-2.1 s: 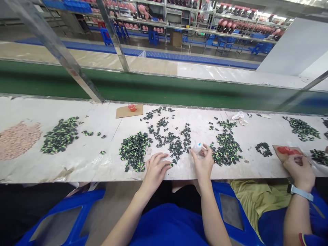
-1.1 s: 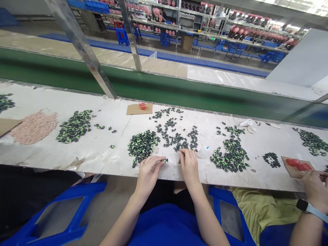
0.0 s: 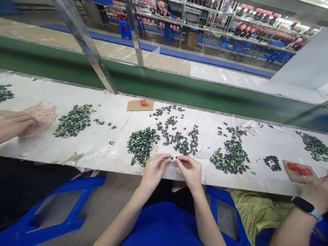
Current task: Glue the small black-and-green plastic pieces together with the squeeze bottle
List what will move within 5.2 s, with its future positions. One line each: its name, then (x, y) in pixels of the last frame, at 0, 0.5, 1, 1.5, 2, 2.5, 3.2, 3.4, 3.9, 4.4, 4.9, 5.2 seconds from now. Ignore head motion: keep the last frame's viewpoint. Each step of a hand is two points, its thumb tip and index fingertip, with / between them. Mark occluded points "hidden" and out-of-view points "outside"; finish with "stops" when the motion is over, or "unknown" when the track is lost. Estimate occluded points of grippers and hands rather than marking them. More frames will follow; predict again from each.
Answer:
small squeeze glue bottle with blue tip: (206, 150) (206, 150) (206, 150) (206, 150) (206, 150) (206, 150) (206, 150) (206, 150) (206, 150) (206, 151) (217, 163) (207, 166)
small black-and-green plastic piece: (171, 159) (173, 161) (176, 166) (182, 168) (185, 175) (185, 174) (186, 175) (186, 175) (222, 156) hidden hidden hidden
small black plastic piece: (176, 158) (175, 160) (177, 165) (183, 167) (186, 175) (186, 174) (186, 174) (186, 174) (222, 156) hidden hidden hidden
small black-and-green plastic piece: hidden hidden hidden hidden hidden hidden hidden hidden hidden hidden (161, 144) (176, 166)
left hand: (168, 158)/(172, 158) (171, 161)/(174, 161) (172, 164)/(177, 165) (177, 166)/(184, 167) (179, 170)/(186, 174) (181, 172)/(187, 173) (182, 173)/(186, 175) (183, 173)/(187, 174) (157, 155)/(159, 155) (152, 142)/(158, 143) (158, 144)/(162, 147) (173, 166)/(177, 167)
right hand: (177, 160)/(176, 161) (177, 163)/(175, 164) (181, 167)/(174, 168) (184, 172)/(183, 165) (185, 176)/(188, 168) (185, 176)/(188, 165) (187, 176)/(189, 164) (187, 176)/(189, 164) (220, 159)/(220, 156) (199, 154)/(205, 152) (214, 165)/(214, 160) (214, 164)/(206, 162)

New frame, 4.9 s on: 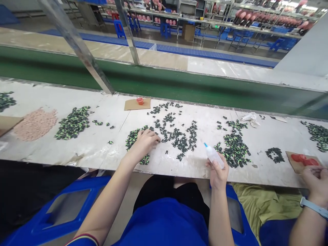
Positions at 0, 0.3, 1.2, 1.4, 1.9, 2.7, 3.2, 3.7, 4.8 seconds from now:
small squeeze glue bottle with blue tip: (214, 156) (204, 160) (192, 159) (192, 159) (192, 159) (193, 160) (198, 159) (204, 146) (204, 145)
small black-and-green plastic piece: (159, 141) (176, 162) (176, 161) (176, 162) (176, 162) (176, 162) (175, 161) (167, 152) (176, 159)
left hand: (157, 141)/(160, 144) (173, 162)/(177, 163) (173, 160)/(175, 161) (173, 160)/(175, 162) (173, 160)/(175, 162) (172, 161)/(175, 162) (172, 161)/(175, 161) (164, 150)/(168, 153) (173, 161)/(176, 159)
right hand: (213, 159)/(213, 154) (212, 158)/(205, 157) (190, 158)/(192, 162) (190, 158)/(192, 161) (190, 157)/(192, 162) (191, 158)/(193, 163) (199, 156)/(200, 161) (197, 147)/(211, 148) (182, 161)/(177, 160)

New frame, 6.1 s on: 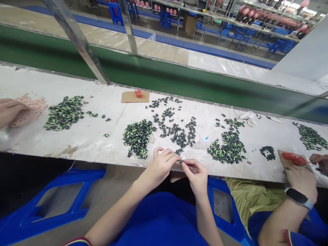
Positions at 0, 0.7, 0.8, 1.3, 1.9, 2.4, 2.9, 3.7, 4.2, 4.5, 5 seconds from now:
small squeeze glue bottle with blue tip: (203, 141) (203, 141) (203, 141) (203, 141) (205, 147) (195, 154) (186, 153) (186, 152) (187, 153) (186, 153) (206, 147)
small black-and-green plastic piece: (180, 161) (184, 164) (186, 166) (219, 150) hidden hidden hidden hidden hidden hidden hidden
small black plastic piece: (181, 161) (185, 164) (187, 166) (220, 150) hidden hidden hidden hidden hidden hidden hidden
small black-and-green plastic piece: hidden hidden hidden hidden (165, 144) (169, 153) stops
left hand: (171, 158)/(180, 161) (179, 162)/(185, 164) (182, 164)/(187, 165) (159, 138)/(163, 136) (163, 142)/(165, 145) (166, 153)/(168, 150) (167, 152)/(169, 151) (168, 154)/(169, 152) (168, 154)/(168, 152) (167, 154)/(168, 152) (169, 152)/(171, 152)
right hand: (181, 163)/(183, 162) (184, 165)/(193, 154) (185, 167)/(191, 158) (218, 152)/(218, 150) (197, 148)/(204, 147) (196, 152)/(195, 156) (187, 149)/(185, 154) (186, 148)/(185, 155) (187, 149)/(186, 155) (186, 149)/(186, 156) (200, 151)/(208, 153)

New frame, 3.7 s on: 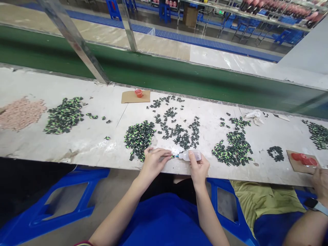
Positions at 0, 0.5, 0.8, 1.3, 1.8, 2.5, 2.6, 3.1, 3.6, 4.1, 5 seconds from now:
small squeeze glue bottle with blue tip: (190, 156) (191, 157) (190, 157) (211, 150) stops
small black-and-green plastic piece: (173, 156) (173, 157) (173, 156) (173, 157) (177, 155) (173, 157) (172, 156) (176, 158) (180, 163) (183, 164) (194, 167)
small black plastic piece: hidden hidden hidden hidden hidden (186, 164) (185, 164) (178, 159) (181, 163) (184, 164) (195, 167)
left hand: (170, 156)/(172, 154) (171, 156)/(171, 154) (170, 156)/(171, 155) (172, 155)/(174, 155) (175, 154)/(177, 157) (169, 160)/(175, 156) (167, 158)/(171, 154) (171, 157)/(176, 158) (176, 162)/(180, 164) (176, 161)/(183, 164) (169, 156)/(181, 155)
right hand: (190, 151)/(189, 157) (191, 152)/(189, 157) (190, 152)/(189, 158) (205, 154)/(213, 156) (201, 154)/(218, 149) (186, 166)/(184, 164) (186, 164)/(184, 161) (179, 160)/(178, 160) (182, 165)/(184, 158) (184, 167)/(186, 160) (197, 170)/(195, 167)

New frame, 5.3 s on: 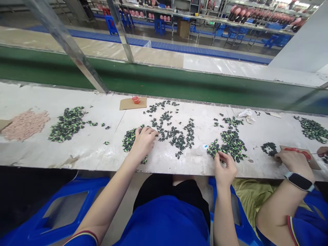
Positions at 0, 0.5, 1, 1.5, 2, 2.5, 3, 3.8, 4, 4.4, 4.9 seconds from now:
small squeeze glue bottle with blue tip: (202, 149) (200, 150) (197, 156) (187, 158) (186, 158) (185, 158) (186, 158) (204, 148) (200, 146) stops
small black-and-green plastic piece: hidden (168, 152) (169, 156) (170, 157) (170, 156) (170, 157) (170, 156) (173, 154) (176, 155) (179, 155) (170, 156)
left hand: (151, 138)/(159, 137) (164, 151)/(168, 152) (166, 157)/(169, 154) (167, 156)/(167, 154) (167, 157)/(167, 154) (167, 157)/(167, 155) (167, 157)/(167, 155) (171, 155)/(172, 155) (175, 156)/(177, 157) (177, 153)/(181, 155) (166, 157)/(169, 154)
right hand: (218, 154)/(216, 153) (195, 153)/(203, 148) (195, 156)/(196, 153) (185, 154)/(188, 162) (183, 155)/(188, 164) (184, 154)/(188, 164) (184, 154)/(190, 164) (199, 151)/(210, 149) (195, 147)/(204, 143) (187, 157)/(195, 152) (179, 157)/(178, 156)

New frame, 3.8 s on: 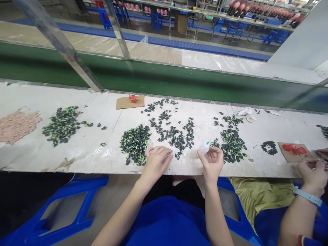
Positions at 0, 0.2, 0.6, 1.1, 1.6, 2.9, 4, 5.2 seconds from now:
small squeeze glue bottle with blue tip: (204, 148) (200, 146) (199, 145) (199, 145) (199, 145) (199, 145) (199, 145) (192, 158)
small black-and-green plastic piece: (172, 154) (176, 156) (179, 155) (169, 157) (172, 158) (182, 167) hidden hidden
small black plastic piece: hidden hidden hidden (178, 157) (174, 157) (183, 167) hidden hidden
left hand: (171, 156)/(172, 155) (175, 156)/(177, 157) (177, 154)/(180, 156) (166, 157)/(168, 154) (168, 157)/(173, 158) (176, 163)/(182, 166) (145, 137)/(149, 138) (171, 160)/(173, 159)
right hand: (199, 152)/(210, 149) (195, 147)/(204, 143) (187, 158)/(196, 152) (179, 158)/(178, 157) (176, 159)/(175, 159) (182, 169)/(186, 156) (205, 152)/(209, 147) (190, 155)/(193, 159)

